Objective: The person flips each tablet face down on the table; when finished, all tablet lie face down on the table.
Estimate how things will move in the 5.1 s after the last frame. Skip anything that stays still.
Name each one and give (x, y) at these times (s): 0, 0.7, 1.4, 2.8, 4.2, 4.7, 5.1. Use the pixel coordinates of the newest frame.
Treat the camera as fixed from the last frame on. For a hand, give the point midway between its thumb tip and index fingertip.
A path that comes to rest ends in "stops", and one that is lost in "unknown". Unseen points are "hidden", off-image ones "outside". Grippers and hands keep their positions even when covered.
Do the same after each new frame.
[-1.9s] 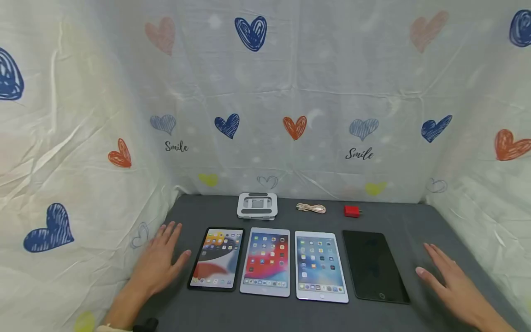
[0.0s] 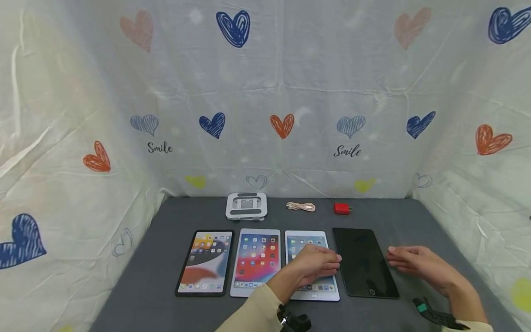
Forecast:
dark gray tablet with unlit screen: (364, 262) (371, 262) (380, 256) (352, 252) (358, 260) (363, 263) (364, 264)
left hand: (339, 259) (346, 260) (351, 237) (346, 219) (333, 244) stops
right hand: (388, 251) (388, 245) (396, 231) (353, 226) (378, 250) (384, 250) (379, 243)

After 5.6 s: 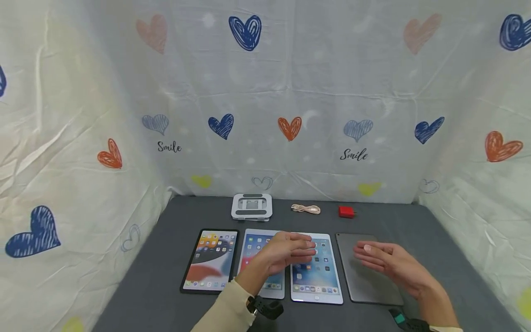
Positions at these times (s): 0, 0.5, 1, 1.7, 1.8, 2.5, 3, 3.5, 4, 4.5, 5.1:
gold tablet with blue screen: (315, 267) (315, 267) (315, 266) (323, 265) (329, 265) (339, 260) (329, 258) (317, 256) (309, 258) (305, 262) (314, 265)
left hand: (309, 242) (290, 251) (288, 251) (295, 253) (300, 254) (325, 233) (324, 220) (306, 220) (292, 223) (282, 231) (288, 242)
right hand: (360, 244) (342, 253) (335, 256) (343, 247) (346, 246) (355, 235) (337, 231) (320, 234) (322, 241) (331, 252) (337, 252)

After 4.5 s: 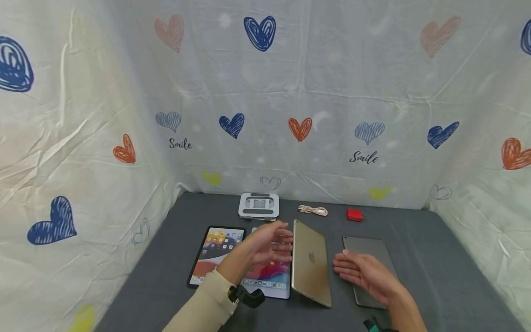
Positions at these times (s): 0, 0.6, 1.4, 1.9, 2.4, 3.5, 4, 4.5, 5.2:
gold tablet with blue screen: (311, 263) (321, 267) stops
gold tablet with red and blue screen: (268, 262) (268, 262) (268, 262) (268, 262) (268, 262) (286, 260) (292, 260) (288, 258) (280, 256)
left hand: (289, 231) (295, 242) (278, 239) (242, 236) (242, 244) (263, 251) (266, 235) (272, 224) (270, 220)
right hand: (338, 255) (343, 255) (341, 248) (315, 248) (298, 253) (311, 242) (313, 238) (303, 234) (287, 231)

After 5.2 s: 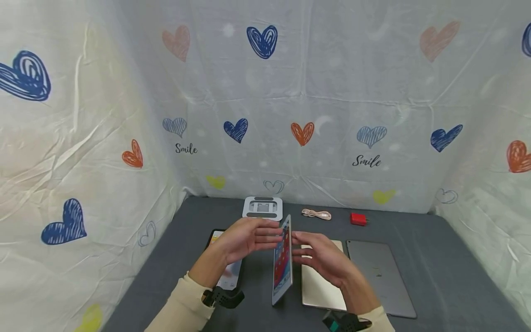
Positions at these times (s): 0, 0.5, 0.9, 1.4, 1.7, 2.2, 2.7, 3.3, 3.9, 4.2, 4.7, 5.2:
gold tablet with red and blue screen: (282, 259) (275, 258) (267, 259) (263, 259) (260, 260) (261, 265) (267, 267) (273, 267) stops
left hand: (273, 223) (266, 225) (256, 225) (250, 226) (246, 228) (240, 237) (245, 243) (249, 245) (216, 240) (198, 236) (191, 245) (195, 247)
right hand: (290, 234) (276, 235) (269, 237) (277, 242) (283, 248) (285, 258) (291, 258) (295, 257) (273, 243) (258, 244) (247, 251) (245, 251)

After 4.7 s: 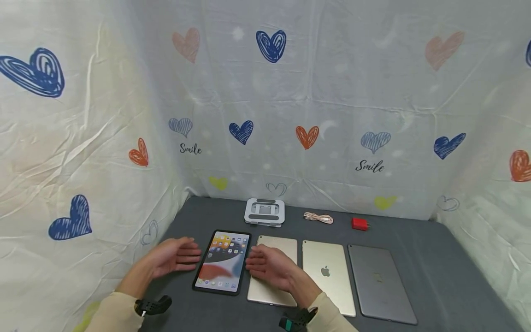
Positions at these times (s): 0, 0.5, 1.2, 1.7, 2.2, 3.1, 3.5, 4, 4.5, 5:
gray tablet with black bezel and colorful screen: (222, 262) (224, 262) (232, 261) (241, 259) (235, 256) (219, 251) (214, 253) (209, 256) (216, 262) (223, 263)
left hand: (193, 245) (197, 247) (207, 249) (222, 236) (232, 221) (213, 219) (202, 219) (194, 228) (197, 238) (205, 242)
right hand: (249, 252) (247, 252) (253, 249) (260, 242) (248, 235) (225, 231) (226, 240) (234, 251) (243, 252) (249, 251)

